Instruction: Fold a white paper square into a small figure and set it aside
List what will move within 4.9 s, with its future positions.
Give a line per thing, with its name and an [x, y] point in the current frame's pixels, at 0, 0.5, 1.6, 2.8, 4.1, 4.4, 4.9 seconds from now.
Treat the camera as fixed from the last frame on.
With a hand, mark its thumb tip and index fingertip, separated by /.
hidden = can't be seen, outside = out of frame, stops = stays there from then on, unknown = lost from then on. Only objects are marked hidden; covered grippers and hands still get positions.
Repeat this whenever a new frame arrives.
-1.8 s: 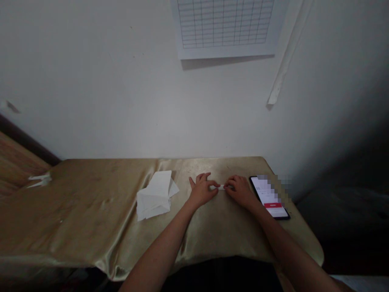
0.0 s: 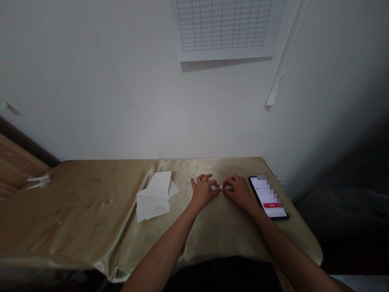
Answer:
small folded white paper: [221, 188] [221, 188] [221, 188] [221, 183] stops

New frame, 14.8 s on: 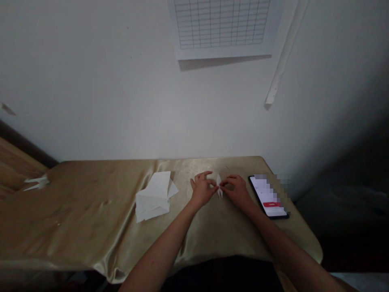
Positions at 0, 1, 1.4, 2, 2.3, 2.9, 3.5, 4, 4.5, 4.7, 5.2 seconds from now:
left hand: [217, 188]/[217, 188] [220, 190]/[218, 188] [220, 195]/[218, 187] [219, 195]/[218, 188] [217, 193]/[218, 187] [217, 192]/[218, 187] [220, 190]/[219, 187] [221, 196]/[219, 186] [220, 200]/[219, 182] [221, 200]/[219, 181] [220, 199]/[217, 178]
right hand: [222, 187]/[221, 185] [223, 187]/[220, 187] [223, 187]/[220, 187] [222, 188]/[220, 187] [221, 190]/[220, 187] [222, 199]/[220, 187] [221, 188]/[221, 187] [222, 193]/[222, 187] [224, 196]/[221, 191] [223, 191]/[221, 191] [222, 184]/[219, 181]

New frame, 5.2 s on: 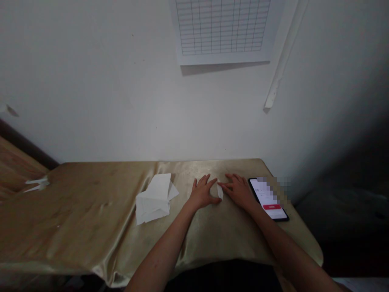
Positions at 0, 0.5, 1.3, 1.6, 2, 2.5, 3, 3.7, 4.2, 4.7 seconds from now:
small folded white paper: [220, 191] [220, 190] [214, 187] [211, 188] [213, 188] [218, 193] stops
left hand: [220, 202]/[217, 180] [220, 202]/[217, 180] [209, 189]/[211, 183] [209, 187]/[210, 183] [212, 189]/[211, 184] [217, 192]/[216, 188] [222, 202]/[216, 185] [221, 203]/[220, 184] stops
right hand: [222, 186]/[219, 184] [223, 187]/[218, 179] [223, 189]/[221, 188] [220, 196]/[215, 194] [222, 190]/[216, 187] [221, 190]/[220, 189] [221, 193]/[219, 189] stops

